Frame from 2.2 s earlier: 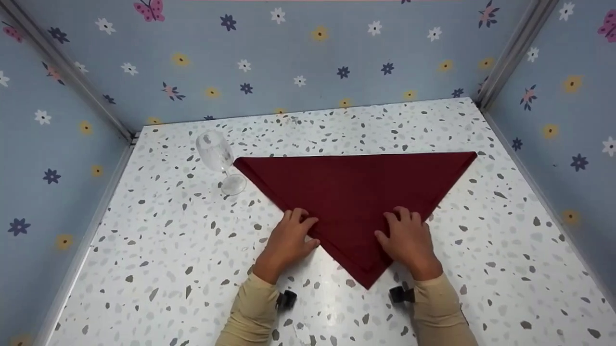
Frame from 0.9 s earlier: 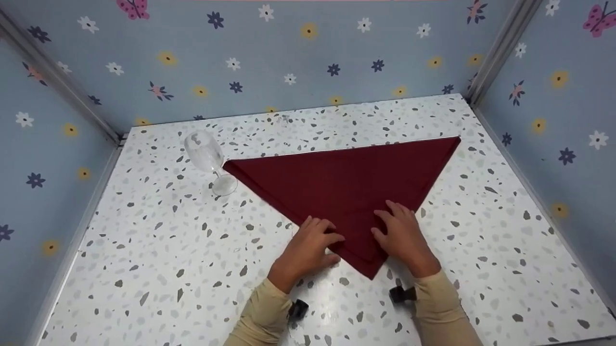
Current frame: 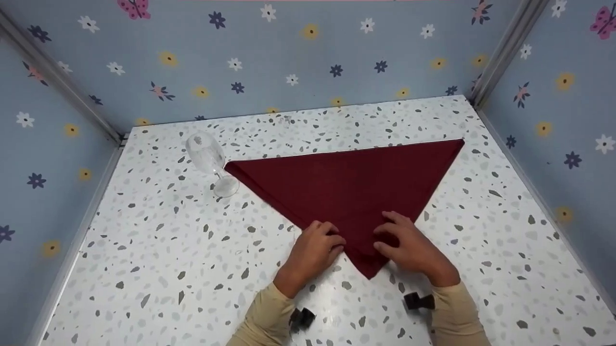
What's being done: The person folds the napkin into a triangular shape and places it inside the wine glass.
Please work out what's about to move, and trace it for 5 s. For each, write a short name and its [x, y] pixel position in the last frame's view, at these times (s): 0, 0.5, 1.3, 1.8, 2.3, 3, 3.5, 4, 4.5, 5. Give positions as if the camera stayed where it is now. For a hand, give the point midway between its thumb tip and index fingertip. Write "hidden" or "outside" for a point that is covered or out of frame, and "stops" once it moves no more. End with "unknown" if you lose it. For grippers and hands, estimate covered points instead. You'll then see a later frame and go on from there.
left hand: [337, 240] [334, 232] [330, 222] [330, 221] [340, 238] [337, 233] [335, 226] [326, 228] [322, 221] [320, 228]
right hand: [368, 235] [361, 240] [374, 232] [380, 224] [379, 229] [379, 231] [378, 226] [377, 219] [383, 219] [385, 215]

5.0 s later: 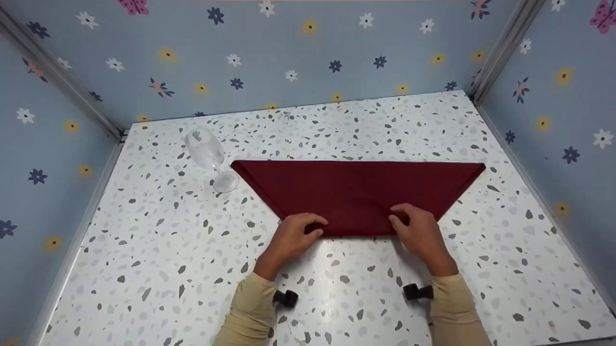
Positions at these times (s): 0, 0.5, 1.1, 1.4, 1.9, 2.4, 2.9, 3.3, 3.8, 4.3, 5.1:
left hand: [318, 223] [319, 231] [318, 236] [318, 237] [320, 235] [321, 233] [318, 227] stops
right hand: [383, 210] [385, 219] [383, 224] [371, 226] [369, 234] [371, 232] [374, 222] stops

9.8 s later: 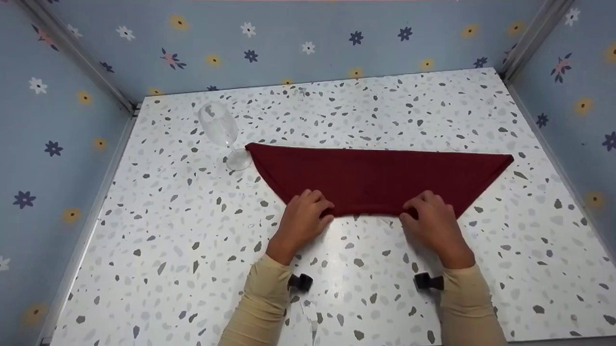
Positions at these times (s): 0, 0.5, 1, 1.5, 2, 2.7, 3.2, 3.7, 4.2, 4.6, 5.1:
left hand: [326, 207] [325, 201] [322, 202] [323, 204] [321, 199] [319, 201] [318, 201] stops
right hand: [396, 208] [397, 205] [401, 202] [398, 201] [397, 201] [400, 203] [398, 203] [399, 199] [402, 200] [404, 198] [400, 201]

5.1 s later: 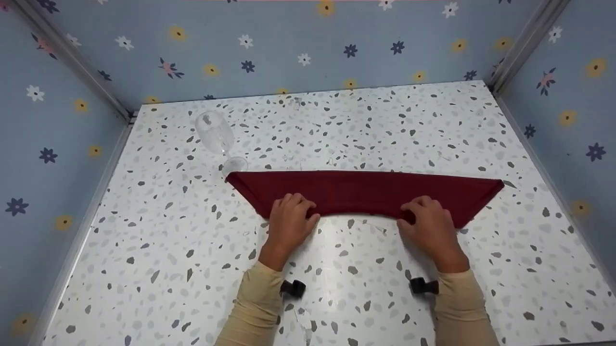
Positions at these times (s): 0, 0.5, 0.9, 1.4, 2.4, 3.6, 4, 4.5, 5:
left hand: [309, 206] [307, 205] [306, 206] [307, 205] [305, 204] [303, 206] [301, 205] stops
right hand: [394, 209] [396, 208] [399, 208] [399, 208] [400, 207] [401, 208] [402, 207] [402, 205] [404, 202]

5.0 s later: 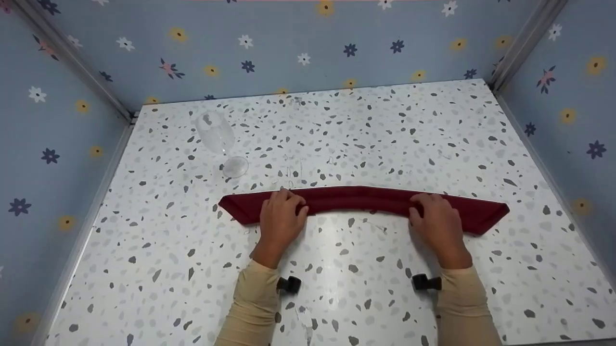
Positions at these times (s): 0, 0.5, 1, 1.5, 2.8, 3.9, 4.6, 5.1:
dark red cloth napkin: [363, 198] [363, 197] [362, 198] [361, 201] [359, 199] [358, 204] [356, 200] [349, 198]
left hand: [298, 201] [292, 200] [288, 196] [286, 196] [294, 196] [294, 197] [312, 200] [327, 202]
right hand: [405, 201] [405, 206] [409, 203] [410, 200] [379, 193] [377, 203] [373, 201] [367, 200]

